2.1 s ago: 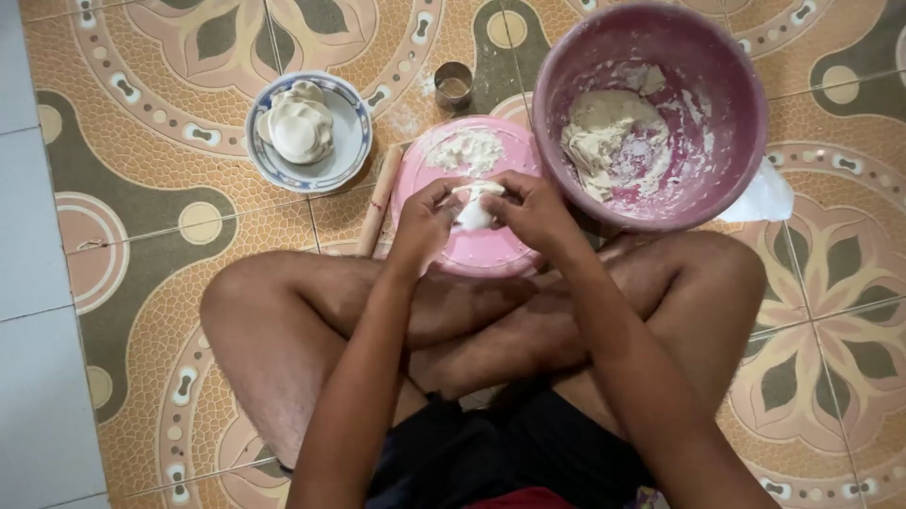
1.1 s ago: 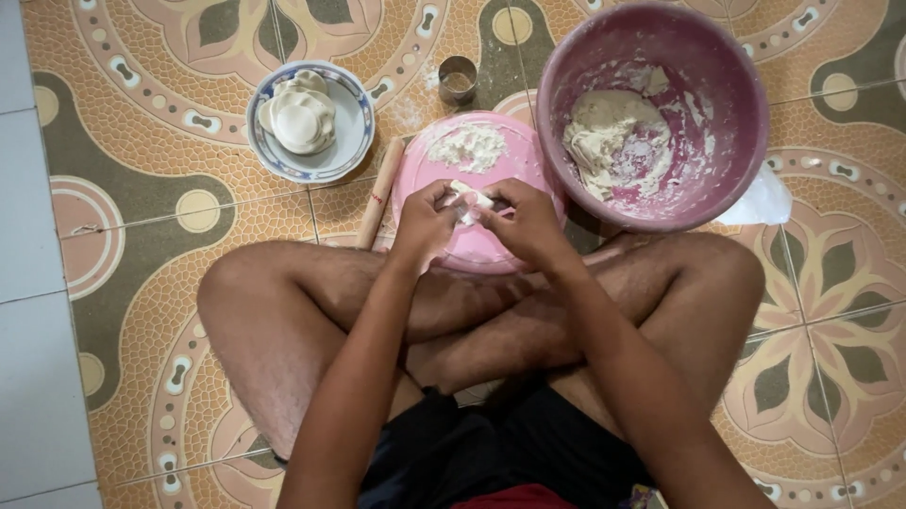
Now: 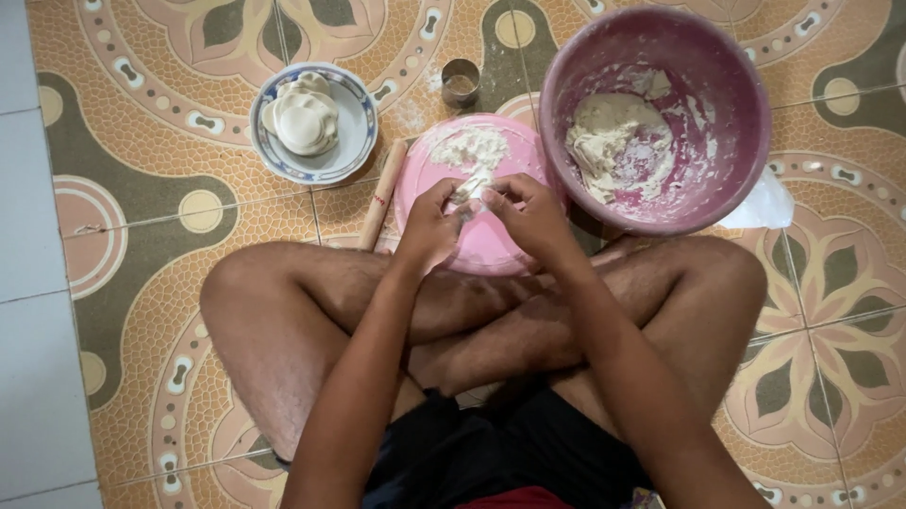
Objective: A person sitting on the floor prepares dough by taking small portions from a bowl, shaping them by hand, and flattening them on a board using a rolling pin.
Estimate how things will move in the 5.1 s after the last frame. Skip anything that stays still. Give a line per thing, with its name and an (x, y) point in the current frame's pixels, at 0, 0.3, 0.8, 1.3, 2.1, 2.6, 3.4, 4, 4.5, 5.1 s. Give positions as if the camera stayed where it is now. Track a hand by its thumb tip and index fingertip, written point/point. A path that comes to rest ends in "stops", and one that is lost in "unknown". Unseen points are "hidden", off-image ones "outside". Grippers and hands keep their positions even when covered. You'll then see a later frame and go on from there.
right hand: (483, 199)/(487, 193) (492, 187)/(494, 195) (488, 192)/(493, 197) (489, 195)/(489, 194) (477, 220)/(479, 193) (486, 206)/(487, 206) (498, 186)/(486, 196) (485, 198)/(485, 199) (492, 195)/(492, 199) (493, 204)/(491, 201)

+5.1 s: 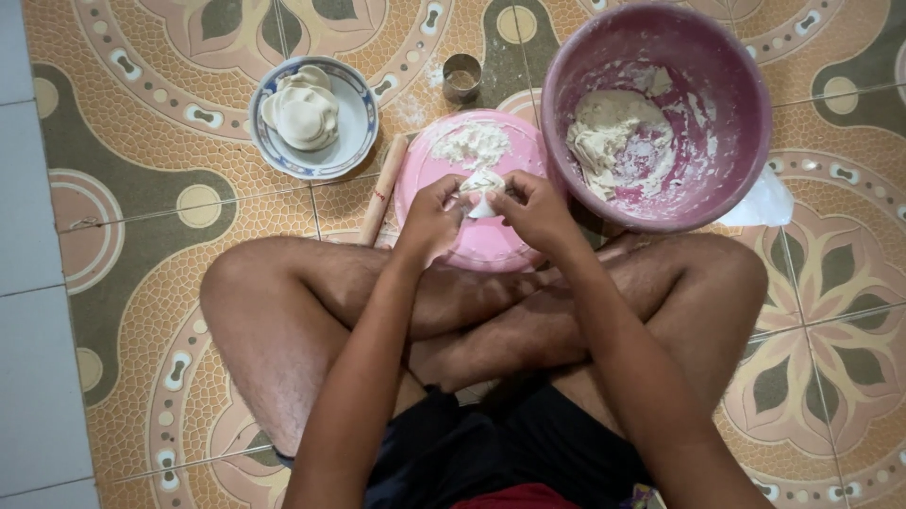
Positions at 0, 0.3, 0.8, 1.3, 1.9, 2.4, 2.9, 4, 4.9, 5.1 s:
left hand: (472, 202)/(479, 189) (481, 202)/(484, 186) (483, 210)/(483, 190) (479, 217)/(483, 202) (489, 206)/(485, 200) (473, 217)/(478, 192) (472, 207)/(477, 193) (475, 206)/(479, 197) (485, 212)/(489, 202) (488, 213)/(493, 205)

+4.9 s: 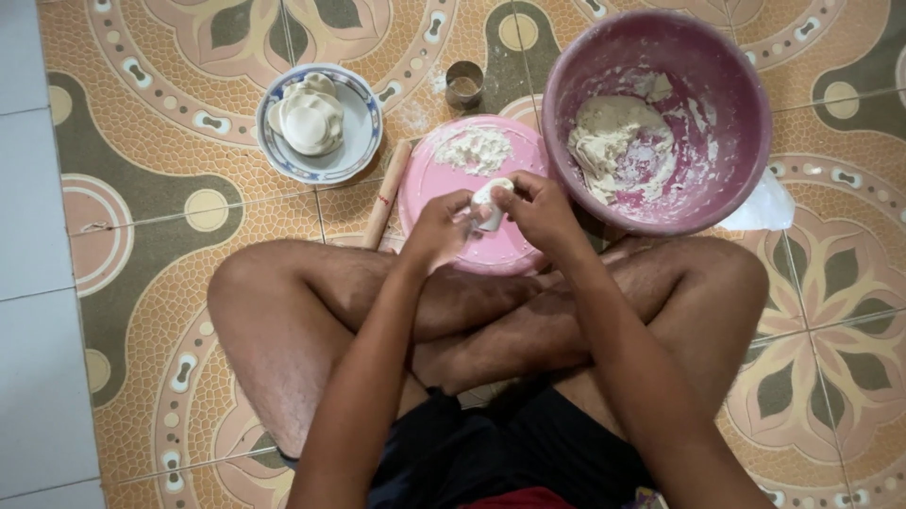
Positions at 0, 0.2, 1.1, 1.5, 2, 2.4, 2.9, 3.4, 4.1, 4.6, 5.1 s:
right hand: (492, 193)/(495, 198) (495, 200)/(499, 204) (495, 205)/(497, 198) (498, 201)/(503, 205) (498, 204)/(506, 211) (499, 199)/(502, 199) (497, 199)/(495, 197) (499, 199)/(500, 197) (500, 193)/(499, 191) (509, 181)/(495, 189) (487, 208)/(487, 189)

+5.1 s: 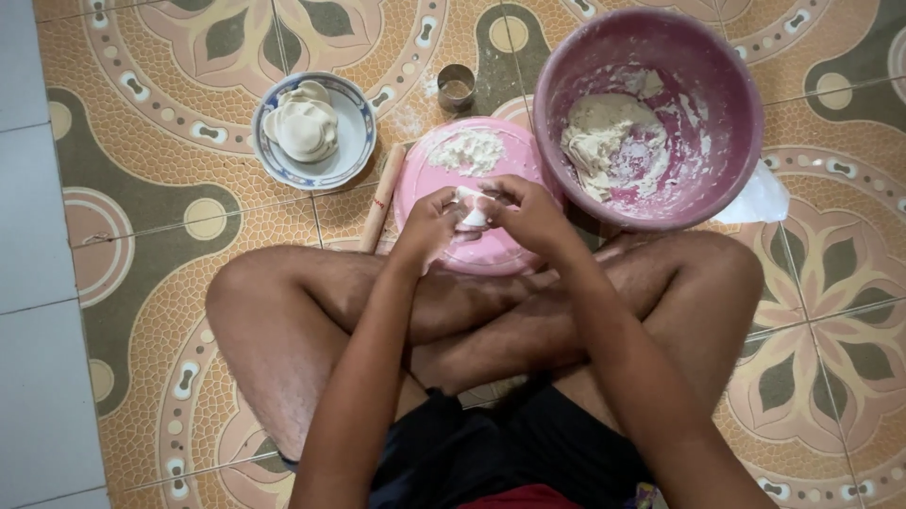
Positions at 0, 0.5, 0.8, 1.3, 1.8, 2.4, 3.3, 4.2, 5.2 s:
small flattened piece of white dough: (473, 208) (472, 195) (470, 186) (473, 187) (484, 196) (483, 196) (476, 183) (474, 192) (477, 201)
left hand: (467, 205)/(471, 197) (473, 201)/(475, 194) (473, 197)/(475, 191) (472, 206)/(476, 193) (481, 211)/(482, 207) (488, 215)/(489, 200) (474, 205)/(475, 190) (461, 215)/(466, 196) (475, 209)/(475, 191)
right hand: (481, 207)/(481, 189) (490, 199)/(485, 202) (488, 193)/(487, 201) (487, 190)/(486, 193) (491, 191)/(488, 194) (494, 192)/(498, 197) (484, 198)/(496, 201) (483, 199)/(487, 201) (491, 199)/(489, 195)

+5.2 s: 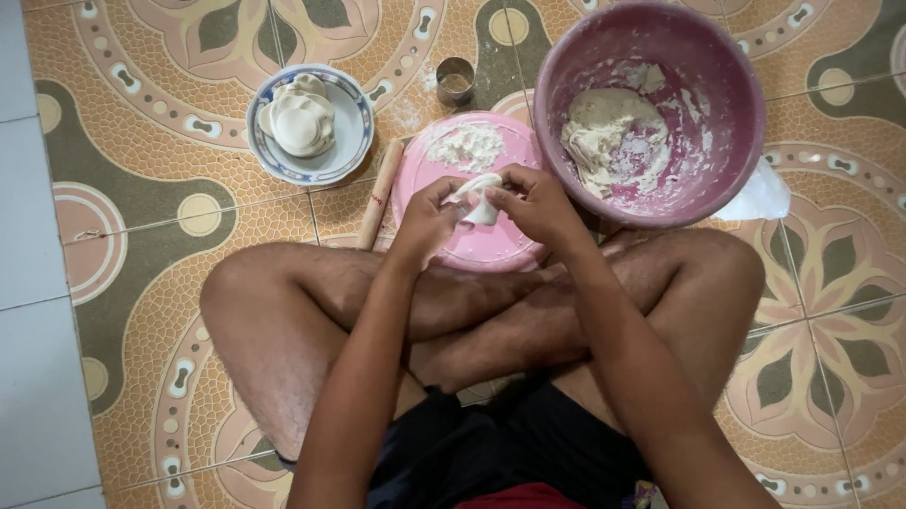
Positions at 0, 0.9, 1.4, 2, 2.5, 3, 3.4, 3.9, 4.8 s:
left hand: (476, 204)/(476, 186) (470, 203)/(465, 182) (462, 199)/(465, 185) (462, 197)/(458, 180) (462, 201)/(464, 191) (493, 220)/(486, 197) (486, 218)/(487, 216) (480, 210)/(484, 195) (466, 196)/(470, 182)
right hand: (492, 195)/(490, 191) (490, 201)/(485, 199) (498, 185)/(485, 194) (485, 198)/(481, 207) (489, 200)/(484, 200) (490, 202)/(486, 197) (491, 197)/(491, 190) (489, 180)/(491, 171) (488, 192)/(488, 189)

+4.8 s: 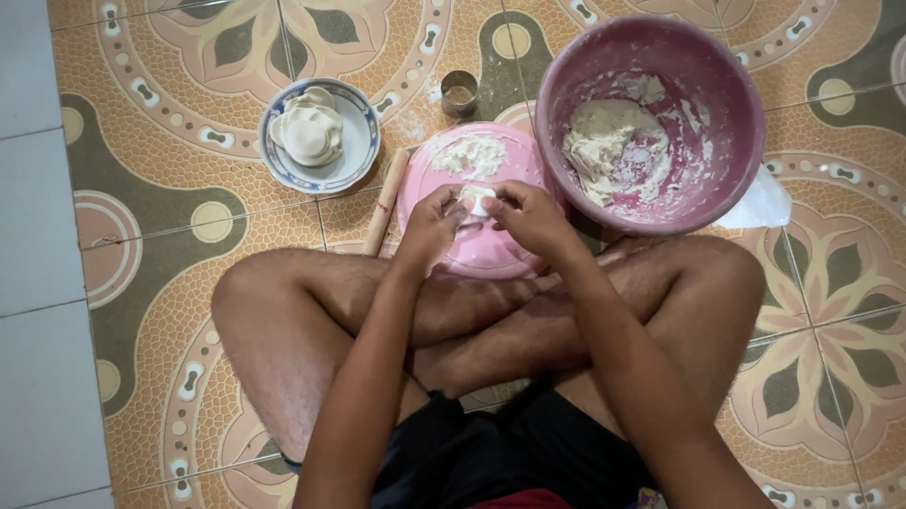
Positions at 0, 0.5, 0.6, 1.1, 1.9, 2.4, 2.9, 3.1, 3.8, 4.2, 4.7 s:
left hand: (468, 208)/(472, 194) (465, 208)/(469, 192) (468, 211)/(474, 194) (470, 203)/(469, 185) (472, 215)/(475, 206) (480, 220)/(485, 209) (494, 230)/(491, 211) (482, 227)/(482, 216) (483, 219)/(482, 208) (480, 215)/(481, 206) (475, 212)/(478, 201)

